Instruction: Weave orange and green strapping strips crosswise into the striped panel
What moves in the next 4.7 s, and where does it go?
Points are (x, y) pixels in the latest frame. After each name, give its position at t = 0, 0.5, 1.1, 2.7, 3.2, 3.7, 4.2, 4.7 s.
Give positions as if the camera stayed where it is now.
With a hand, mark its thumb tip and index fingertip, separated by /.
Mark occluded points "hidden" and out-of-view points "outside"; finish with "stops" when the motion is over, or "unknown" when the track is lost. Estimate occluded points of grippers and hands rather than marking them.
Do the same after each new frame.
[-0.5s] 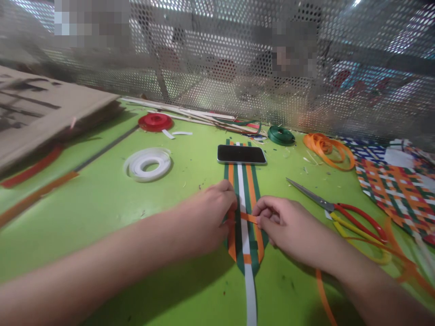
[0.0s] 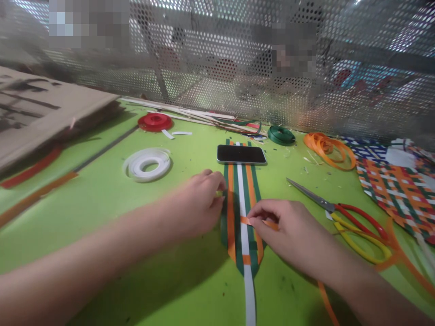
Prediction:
long orange strapping strip: (271, 225) (266, 224) (272, 218) (273, 189) (271, 203) (255, 212) (252, 211) (252, 208)
left hand: (221, 200)/(223, 197) (226, 213)/(214, 221) (200, 208)/(184, 210) (183, 180)/(167, 190) unknown
right hand: (252, 220)/(249, 229) (246, 219)/(247, 225) (284, 226)/(277, 218) (330, 170)/(371, 126) (312, 175)/(303, 169) (286, 190)/(277, 190) (268, 199)/(259, 203) (265, 199)/(258, 197)

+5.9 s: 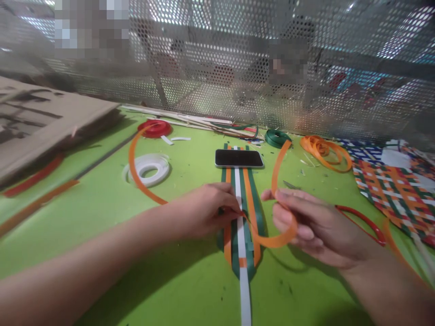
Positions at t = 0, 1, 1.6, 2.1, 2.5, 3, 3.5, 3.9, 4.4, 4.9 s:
long orange strapping strip: (249, 223) (212, 249) (219, 257) (211, 242) (224, 258) (226, 253) (215, 255) (219, 257) (218, 261) (218, 260)
left hand: (236, 216)/(243, 221) (269, 210)/(271, 208) (245, 200)/(240, 209) (238, 205)/(243, 192) (236, 210)/(241, 211) (237, 208)/(241, 213) (237, 210)/(238, 218) (236, 209)/(243, 215) (236, 211)/(241, 217) (237, 211)/(238, 221)
right hand: (277, 196)/(265, 198) (242, 232)/(249, 256) (250, 221)/(249, 235) (253, 216)/(247, 219) (258, 208)/(250, 209) (251, 221)/(241, 217) (256, 220)/(247, 223) (259, 221)/(247, 220) (258, 224)/(247, 223) (255, 221)/(249, 225)

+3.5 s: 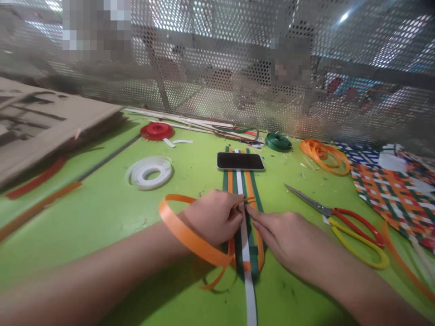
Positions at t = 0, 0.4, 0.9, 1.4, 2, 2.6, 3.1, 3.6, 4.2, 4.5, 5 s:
long orange strapping strip: (217, 258) (222, 259) (221, 264) (221, 263) (219, 232) (221, 235) (223, 228) (224, 226) stops
left hand: (239, 212)/(240, 221) (238, 212)/(244, 218) (238, 214)/(243, 220) (239, 214)/(240, 224) (235, 204)/(242, 210) (238, 200)/(240, 195) (237, 196)/(237, 190) (246, 195)/(242, 197) unknown
right hand: (258, 223)/(249, 226) (260, 224)/(249, 223) (260, 227)/(249, 225) (257, 223)/(251, 227) (258, 225)/(247, 225) (259, 226)/(248, 225) (258, 223)/(247, 224) (257, 223)/(248, 226) (257, 226)/(246, 226) (257, 224)/(243, 221) (256, 220)/(244, 208)

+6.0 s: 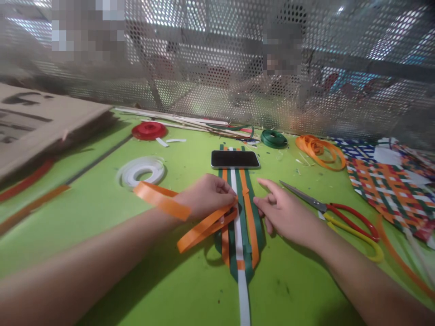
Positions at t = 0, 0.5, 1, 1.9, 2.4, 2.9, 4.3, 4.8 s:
long orange strapping strip: (216, 226) (217, 225) (219, 226) (236, 218) (243, 203) (239, 191) (239, 209) (234, 211)
left hand: (238, 202)/(236, 205) (235, 201)/(236, 205) (244, 201)/(241, 205) (236, 199)/(229, 211) (230, 200)/(231, 193) (211, 185)/(210, 187) (223, 203)/(208, 215) (222, 210)/(211, 219)
right hand: (254, 199)/(256, 181) (252, 203)/(252, 199) (252, 195)/(251, 199) (318, 182)/(321, 185) (338, 172)/(343, 172) (348, 153)/(347, 158) (250, 220)/(239, 206) (238, 269)/(237, 213)

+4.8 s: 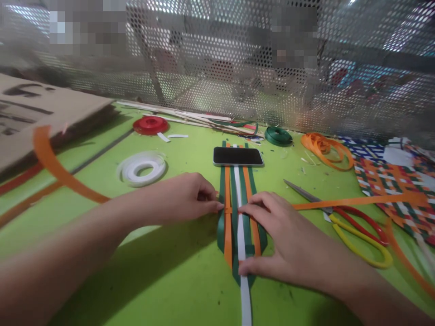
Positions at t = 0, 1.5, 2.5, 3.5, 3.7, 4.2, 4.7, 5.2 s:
long orange strapping strip: (237, 210) (241, 245) stops
left hand: (224, 208)/(213, 217) (218, 242)/(210, 256) (220, 266)/(225, 269) (217, 262)/(228, 268) (225, 277)/(228, 269) (223, 266)/(231, 267) (246, 274)/(244, 210) (254, 280)/(246, 201)
right hand: (239, 269)/(239, 211) (238, 278)/(237, 251) (255, 274)/(238, 252) (258, 281)/(239, 238) (255, 286)/(239, 238) (252, 283)/(239, 243) (250, 280)/(239, 245) (252, 272)/(246, 197)

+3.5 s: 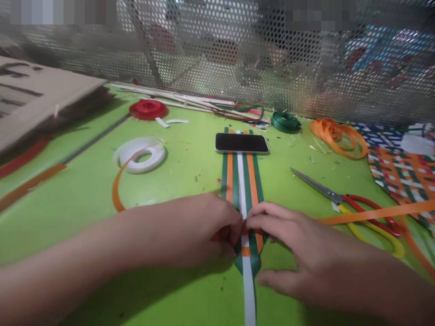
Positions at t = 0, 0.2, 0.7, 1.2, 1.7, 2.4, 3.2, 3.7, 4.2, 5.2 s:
left hand: (220, 249)/(231, 255) (227, 264)/(231, 256) (225, 253)/(233, 254) (249, 262)/(248, 199) (258, 268)/(250, 189) (258, 273)/(250, 190) (255, 271)/(261, 199) (260, 271)/(256, 199) stops
right hand: (261, 269)/(242, 226) (258, 272)/(242, 227) (255, 270)/(242, 231) (253, 267)/(242, 233) (255, 259)/(250, 186) (246, 247)/(249, 188) (245, 247)/(251, 186) (261, 221)/(252, 195) (252, 245)/(243, 235) (257, 243)/(246, 245)

